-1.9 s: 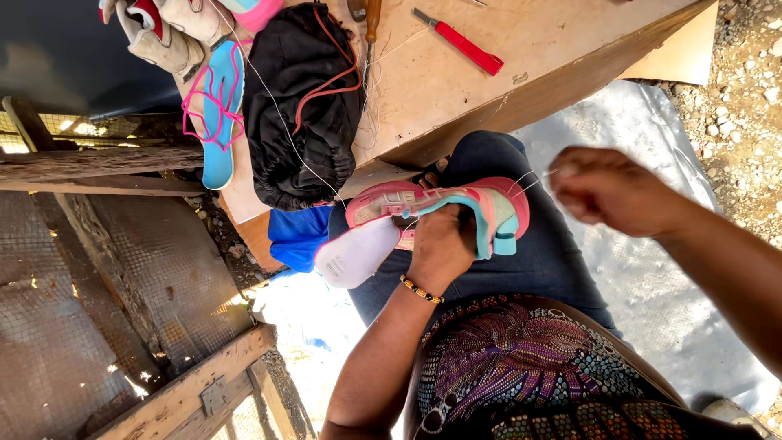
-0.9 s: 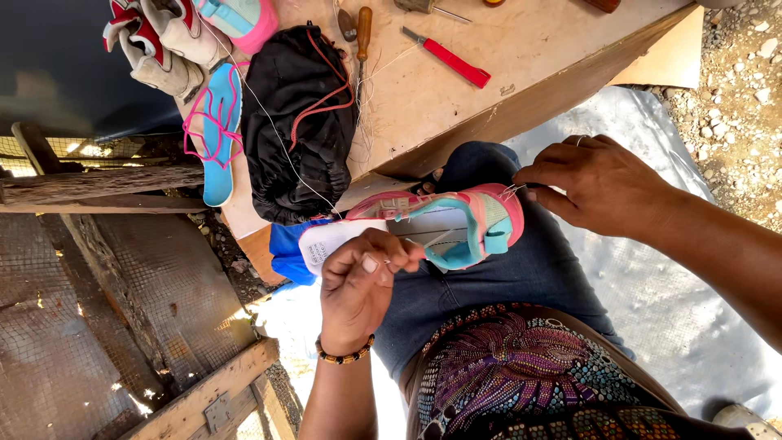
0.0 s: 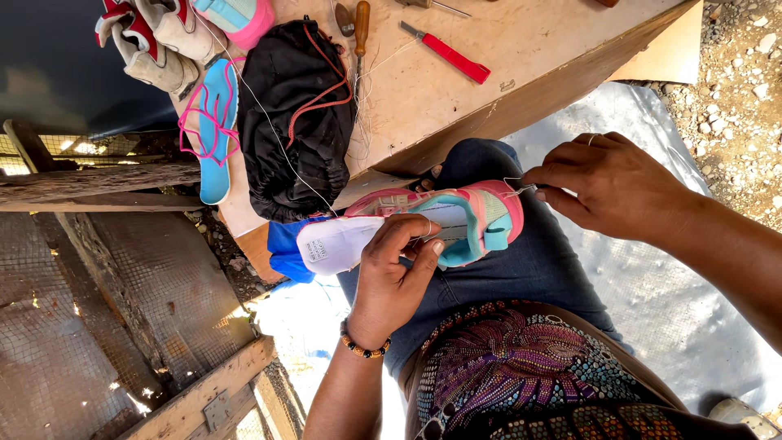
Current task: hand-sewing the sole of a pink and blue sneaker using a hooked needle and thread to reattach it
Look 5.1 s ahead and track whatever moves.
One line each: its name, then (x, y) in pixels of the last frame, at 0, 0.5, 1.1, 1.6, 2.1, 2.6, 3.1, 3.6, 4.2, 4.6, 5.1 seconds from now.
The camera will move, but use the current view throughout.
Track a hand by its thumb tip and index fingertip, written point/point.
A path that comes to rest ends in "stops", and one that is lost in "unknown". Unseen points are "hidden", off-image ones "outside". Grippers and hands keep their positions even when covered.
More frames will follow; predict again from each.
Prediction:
pink and blue sneaker with white tongue folded out: (437, 220) (433, 220) (409, 221) (420, 217) (418, 217) (416, 226) (419, 222) (427, 220) (427, 220) (416, 218) (412, 226)
hooked needle with red and black handle: (538, 187) (605, 190) (590, 197) (576, 203) (528, 186) (527, 191) (571, 178) (530, 208) (514, 209) (509, 208) (510, 200)
white sewing thread: (325, 202) (322, 201) (309, 191) (317, 194) stops
left hand: (436, 243)/(437, 232) (442, 237)/(447, 223) (438, 243)/(436, 225) (448, 225)/(448, 202) (448, 231)/(438, 224) (395, 237)/(379, 264) (450, 260)/(425, 238) (488, 252)/(483, 224) (492, 254)/(477, 237) (482, 253)/(478, 233) (485, 250)/(471, 244)
right hand: (541, 188)/(527, 180) (588, 167)/(567, 164) (534, 158)/(505, 147) (563, 164)/(550, 187) (496, 212)/(520, 200) (499, 212)/(522, 204) (559, 188)/(539, 161) (531, 219)/(504, 198) (528, 213)/(521, 212) (515, 219)/(518, 207) (496, 223)/(482, 214)

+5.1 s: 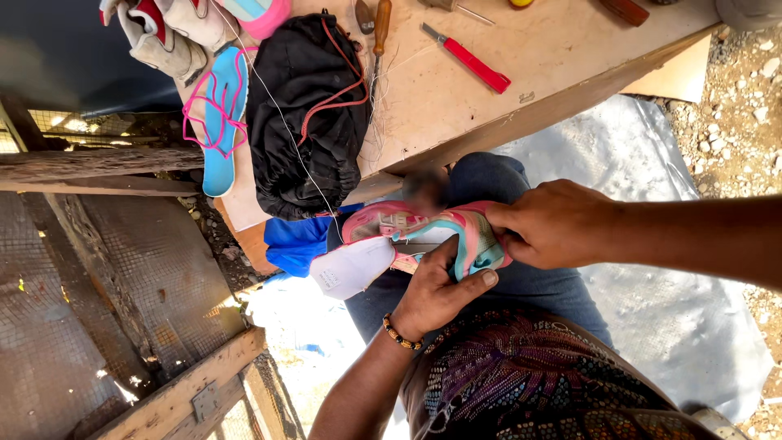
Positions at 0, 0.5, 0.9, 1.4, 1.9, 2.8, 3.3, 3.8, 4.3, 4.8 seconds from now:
pink and blue sneaker with white tongue folded out: (428, 237) (430, 233) (425, 233) (433, 234) (435, 233) (440, 232) (440, 233) (439, 249) stops
hooked needle with red and black handle: (523, 214) (525, 207) (528, 203) (522, 209) (530, 203) (547, 191) (544, 216) (549, 206) (546, 208) (683, 201)
left hand: (501, 267)/(486, 259) (461, 266)/(445, 237) (363, 289)/(364, 282) (392, 271)/(386, 257) (458, 249)/(474, 237) (464, 247)/(462, 241) (477, 247)/(464, 242) (363, 270)/(350, 308) (388, 293)/(375, 314) (442, 272)/(441, 260)
right hand: (509, 237)/(494, 226) (524, 223)/(515, 209) (528, 218)/(537, 199) (524, 219)/(540, 202) (518, 219)/(541, 207) (517, 228)/(559, 196) (524, 232)/(531, 216) (533, 218)/(523, 198) (549, 210)/(534, 197) (703, 174)/(659, 145)

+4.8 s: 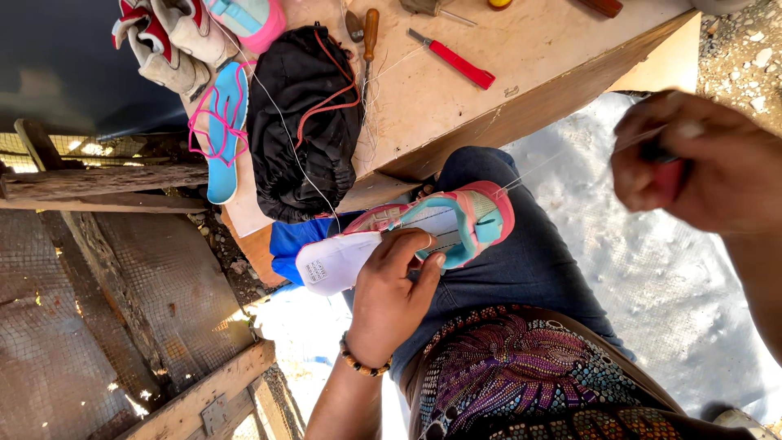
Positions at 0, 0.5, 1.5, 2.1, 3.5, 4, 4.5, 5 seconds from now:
hooked needle with red and black handle: (662, 169) (528, 175) (581, 204) (537, 187) (527, 193) (577, 203) (542, 212) (544, 213)
left hand: (435, 256)/(434, 244) (460, 243)/(442, 209) (454, 241)/(448, 214) (453, 239)/(447, 212) (394, 239)/(377, 269) (436, 257)/(414, 235) (482, 235)/(492, 219) (482, 238)/(492, 213)
right hand: (678, 139)/(635, 117) (518, 185)/(498, 161) (560, 172)/(556, 184) (524, 186)/(518, 167) (502, 213)/(524, 204) (577, 212)/(583, 199) (534, 220)/(507, 199) (535, 214)/(505, 203)

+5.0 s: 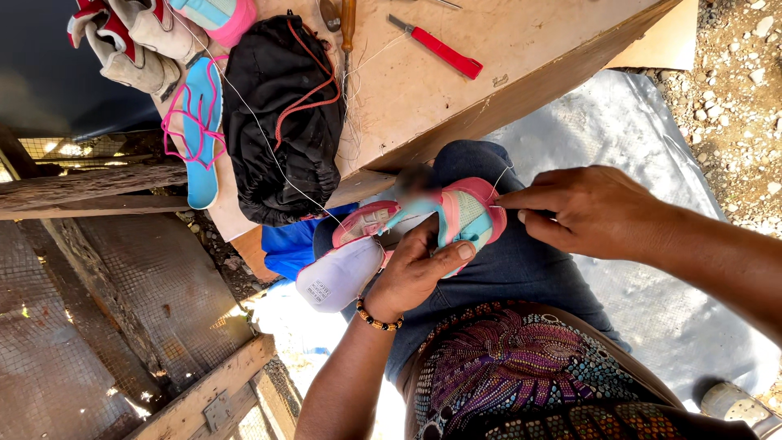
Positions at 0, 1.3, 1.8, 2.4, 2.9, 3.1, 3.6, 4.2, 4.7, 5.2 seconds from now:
pink and blue sneaker with white tongue folded out: (420, 225) (405, 227) (407, 233) (414, 225) (409, 229) (409, 227) (413, 223) stops
hooked needle with red and black handle: (535, 213) (497, 196) (498, 185) (507, 182) (499, 181) (501, 178) (491, 184) (492, 191) (524, 168) (563, 158)
white sewing thread: (318, 204) (318, 204) (310, 212) (319, 201) (302, 215) (297, 213) (296, 220) (298, 217) stops
left hand: (471, 245)/(481, 217) (470, 265)/(449, 227) (379, 256)/(384, 251) (347, 281)/(348, 281) (308, 312)/(301, 296) (379, 260)/(376, 248) (401, 244)/(412, 233) (450, 219)/(462, 206) (441, 217)/(445, 213) (440, 212)/(443, 228)
right hand: (527, 215)/(495, 203) (498, 213)/(488, 198) (495, 199)/(483, 187) (503, 193)/(517, 174) (497, 193)/(516, 179) (501, 189)/(518, 179) (491, 193)/(515, 178) (494, 199)/(518, 182) (490, 210)/(529, 174) (541, 176)/(548, 184)

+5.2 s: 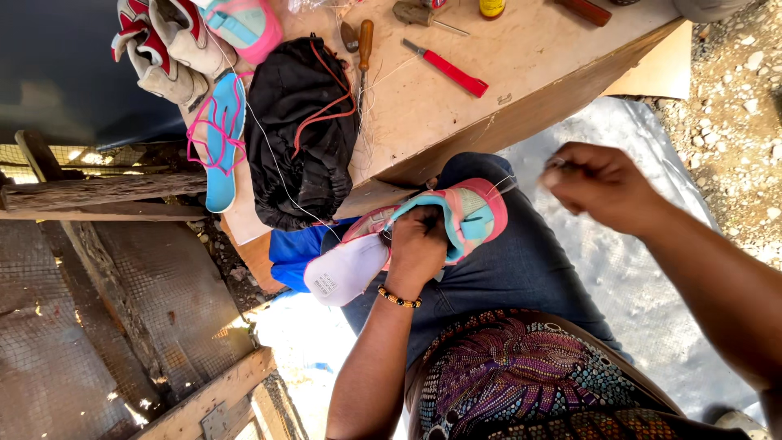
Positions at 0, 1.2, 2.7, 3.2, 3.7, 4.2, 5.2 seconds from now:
hooked needle with red and black handle: (562, 167) (526, 190) (612, 188) (551, 182) (554, 203) (524, 182) (580, 204)
white sewing thread: (314, 218) (326, 210) (326, 210) (323, 205) (324, 205) (327, 199) (326, 199)
left hand: (446, 219)/(449, 234) (360, 265)/(344, 299) (421, 271)/(416, 255) (434, 260)/(421, 236) (472, 249)/(446, 246) (462, 246)/(432, 224) (299, 270)/(294, 259)
right hand: (542, 184)/(549, 192) (519, 202)/(504, 184) (619, 164)/(589, 149) (537, 178)/(511, 157) (529, 184)/(529, 199) (495, 197)/(515, 189) (561, 169)/(551, 172)

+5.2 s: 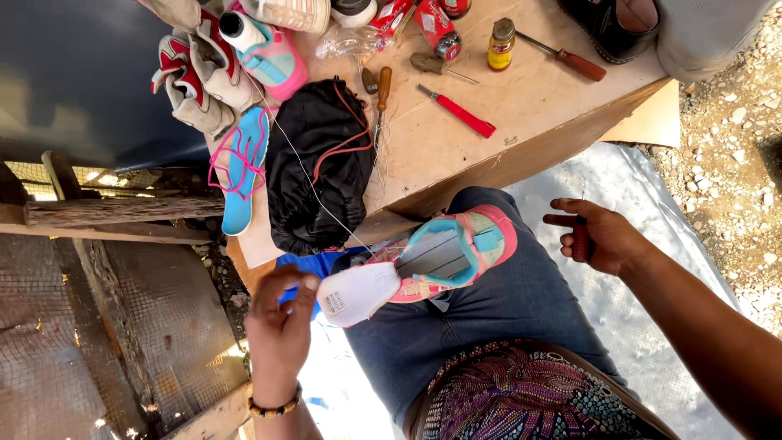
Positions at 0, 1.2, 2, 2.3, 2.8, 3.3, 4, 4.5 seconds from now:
pink and blue sneaker with white tongue folded out: (430, 254) (430, 254) (440, 244) (440, 243) (440, 241) (437, 244) (428, 241) (426, 244)
hooked needle with red and black handle: (580, 237) (584, 261) (549, 237) (544, 230) (544, 231) (520, 237) hidden hidden
left hand: (314, 286)/(309, 277) (416, 274)/(410, 246) (486, 264)/(462, 249) (500, 253)/(481, 234) (489, 261)/(488, 243) (488, 269)/(487, 247) (481, 261)/(479, 236) (485, 262)/(482, 239)
right hand: (562, 204)/(552, 206) (584, 270)/(582, 259) (538, 249)/(518, 227) (527, 235)/(510, 221) (533, 238)/(506, 222) (532, 242)/(531, 235) (513, 242)/(515, 229) (505, 238)/(494, 228)

